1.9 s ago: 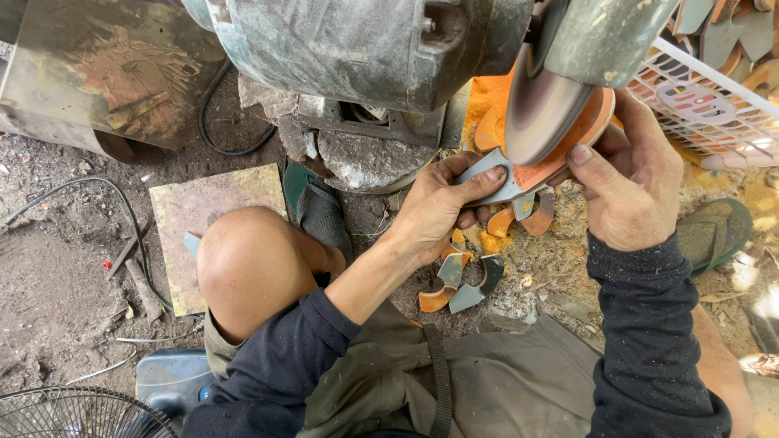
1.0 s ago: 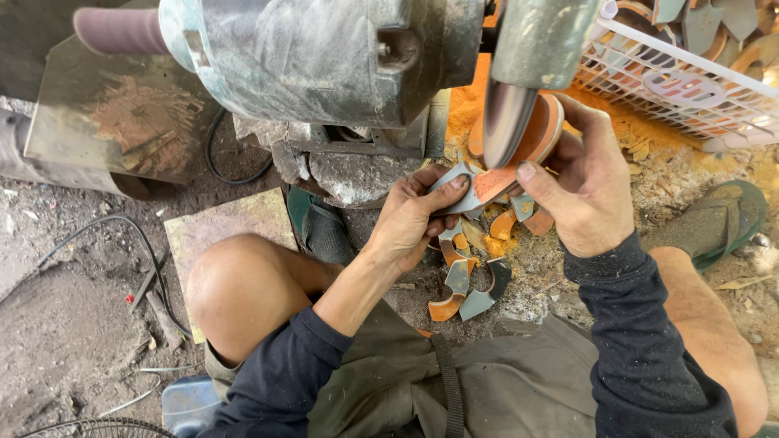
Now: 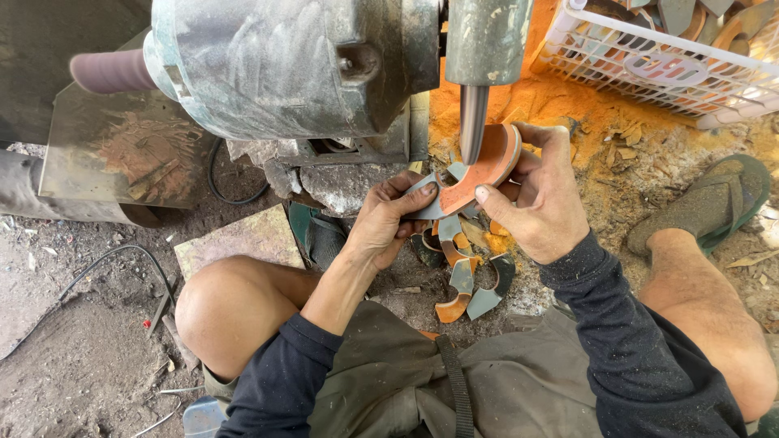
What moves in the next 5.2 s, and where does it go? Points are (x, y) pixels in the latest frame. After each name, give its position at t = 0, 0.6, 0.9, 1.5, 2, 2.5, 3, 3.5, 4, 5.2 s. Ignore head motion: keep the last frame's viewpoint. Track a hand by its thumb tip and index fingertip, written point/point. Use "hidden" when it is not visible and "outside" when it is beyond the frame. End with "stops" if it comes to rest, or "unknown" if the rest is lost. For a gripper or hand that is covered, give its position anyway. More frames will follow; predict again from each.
curved knife with reddish-orange handle: (463, 193) (459, 213) (469, 208) (477, 174) (467, 182) (455, 195) (454, 216) (495, 231) hidden hidden
curved knife with orange-brown handle: (450, 245) (450, 245) (450, 245) (450, 245) (450, 245) (450, 245) (450, 245) (450, 245) (450, 245) (515, 212)
left hand: (427, 186)/(430, 190) (427, 206)/(428, 201) (430, 212)/(420, 198) (445, 168)/(445, 168) (435, 176)/(437, 177) (423, 183)/(425, 187) (423, 211)/(414, 201) (432, 221)/(412, 197) (423, 223)/(425, 213) (495, 259)/(471, 225)
right hand: (484, 189)/(514, 134) (484, 217)/(512, 163) (497, 212)/(521, 157) (506, 155)/(525, 88) (490, 168)/(514, 109) (478, 189)/(503, 133) (482, 216)/(506, 169) (536, 196)/(531, 181) (556, 167)/(551, 160) (517, 202)/(521, 166)

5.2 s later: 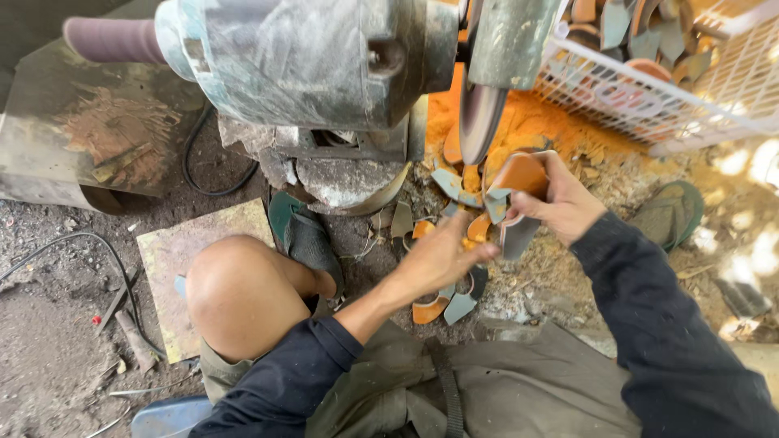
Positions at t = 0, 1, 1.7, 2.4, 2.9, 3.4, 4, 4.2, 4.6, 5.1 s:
curved knife with orange-brown handle: (519, 204) (528, 178) (529, 167) (507, 195) (516, 178) (513, 178) (515, 178) (516, 180) (515, 184) (510, 186)
left hand: (497, 248)/(472, 218) (545, 208)/(552, 203) (546, 195)/(558, 192) (517, 228)/(516, 227) (522, 215)/(495, 183) (551, 198)/(533, 183) (551, 210)/(548, 190) (553, 210)/(549, 193) (555, 217)/(545, 215) (544, 225)/(536, 224)
right hand: (517, 198)/(520, 166) (505, 146)/(492, 134) (506, 128)/(496, 122) (528, 172)/(506, 157) (534, 147)/(528, 139) (516, 165)/(505, 131) (519, 151)/(504, 130) (517, 151)/(504, 129) (516, 151)/(505, 132) (516, 150)/(510, 129)

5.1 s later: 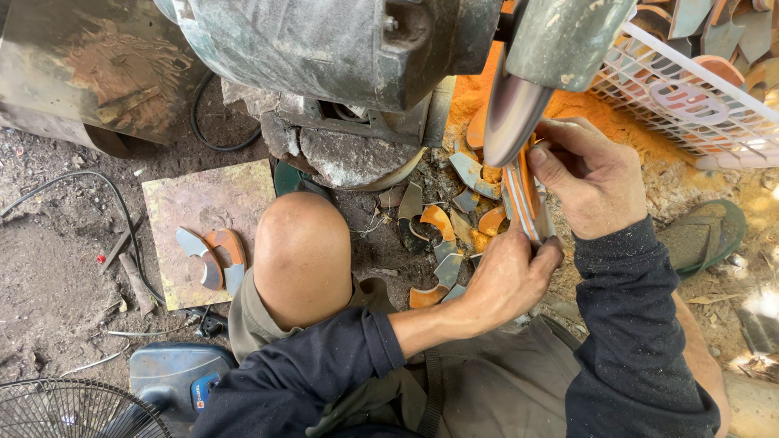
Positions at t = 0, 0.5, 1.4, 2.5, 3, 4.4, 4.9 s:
curved knife with orange-brown handle: (521, 195) (517, 186) (515, 176) (535, 178) (581, 169) (544, 132) (547, 128)
left hand: (552, 245)/(544, 240) (540, 244)/(528, 239) (527, 226)/(522, 233) (466, 200)/(469, 171) (482, 237)/(473, 198) (520, 168)/(528, 169) (524, 167)/(539, 173)
right hand: (535, 156)/(532, 130) (536, 150)/(537, 121) (539, 133)/(545, 102) (588, 175)/(594, 113) (563, 202)/(564, 189) (588, 116)/(561, 127) (578, 100)/(557, 118)

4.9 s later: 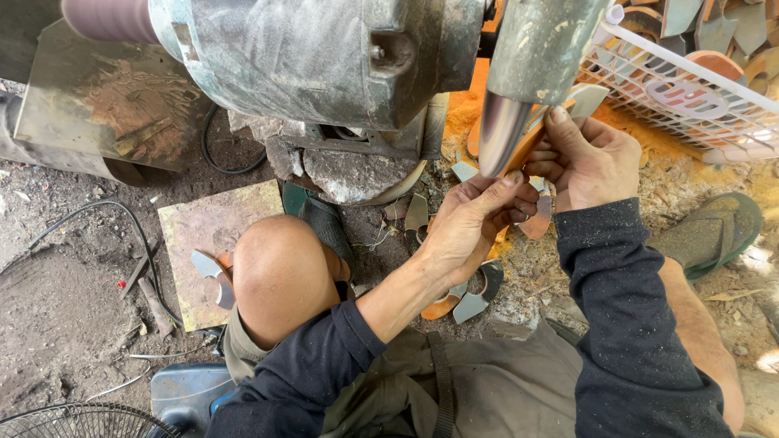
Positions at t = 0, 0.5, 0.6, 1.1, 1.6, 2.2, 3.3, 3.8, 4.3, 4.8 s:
curved knife with orange-brown handle: (533, 139) (522, 152) (521, 155) (515, 169) (510, 178) (511, 189) (506, 186) (500, 178) (501, 176) (492, 181)
left hand: (512, 178)/(529, 183) (516, 183)/(532, 183) (515, 184)/(532, 183) (520, 194)/(536, 190) (523, 205)/(539, 197) (529, 227)/(543, 217) (476, 218)/(466, 204) (482, 203)/(469, 192) (479, 198)/(465, 190) (471, 201)/(458, 190)
right hand: (562, 110)/(544, 128) (545, 111)/(539, 120) (542, 113)/(536, 117) (525, 126)/(522, 116) (517, 140)/(519, 133) (509, 165)/(514, 157) (529, 192)/(562, 135) (527, 167)/(566, 117) (526, 162)/(561, 112) (518, 166)/(551, 112)

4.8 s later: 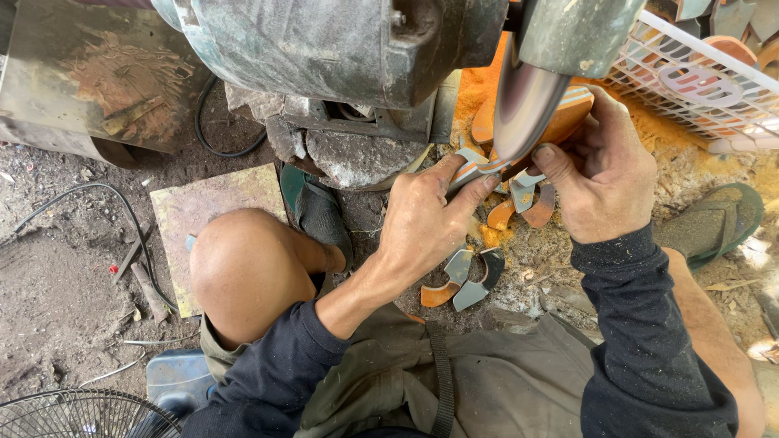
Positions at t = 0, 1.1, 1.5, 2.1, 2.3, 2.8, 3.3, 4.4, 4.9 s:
curved knife with orange-brown handle: (511, 161) (498, 168) (492, 174) (494, 178) (515, 184) (523, 168) (522, 166) (509, 173) (502, 180)
left hand: (490, 181)/(474, 171) (478, 190)/(452, 199) (470, 196)/(448, 200) (467, 222)/(465, 195) (476, 196)/(465, 170) (486, 169)/(484, 163) (483, 167)/(484, 165) (469, 167)/(469, 165) (462, 167)/(461, 164)
right hand: (540, 145)/(578, 87) (519, 162)/(538, 114) (513, 171)/(528, 127) (527, 191)/(537, 147) (559, 170)/(571, 133) (566, 155)/(582, 83) (561, 146)/(577, 85) (538, 168)/(572, 110) (525, 179)/(563, 127)

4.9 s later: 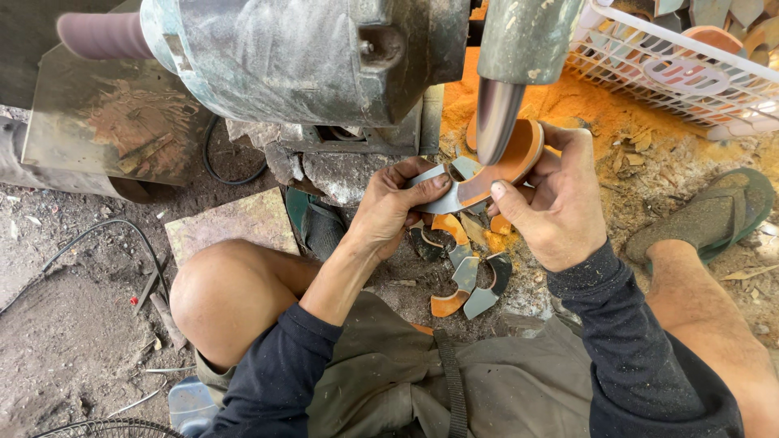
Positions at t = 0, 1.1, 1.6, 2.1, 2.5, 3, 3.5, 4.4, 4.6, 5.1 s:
curved knife with orange-brown handle: (480, 189) (477, 209) (489, 207) (508, 196) (557, 188) hidden hidden hidden hidden hidden
curved knife with black handle: (495, 293) (495, 293) (495, 293) (495, 293) (495, 293) (495, 293) (489, 281) (492, 233) (511, 228) (537, 196)
left hand: (442, 179)/(443, 176) (439, 207)/(427, 191) (444, 207)/(441, 185) (429, 191)/(431, 184) (439, 201)/(443, 203) (444, 206)/(449, 201) (440, 200)/(445, 196) (489, 266)/(465, 255) (505, 256)/(504, 247) (553, 228)/(563, 214)
right hand: (499, 185)/(530, 134) (501, 217)/(529, 177) (538, 191)/(536, 155) (567, 206)/(552, 192) (620, 179)/(607, 176) (529, 218)/(526, 214) (483, 293)/(474, 279) (501, 223)/(524, 196) (518, 214)/(530, 171) (521, 146)/(506, 131)

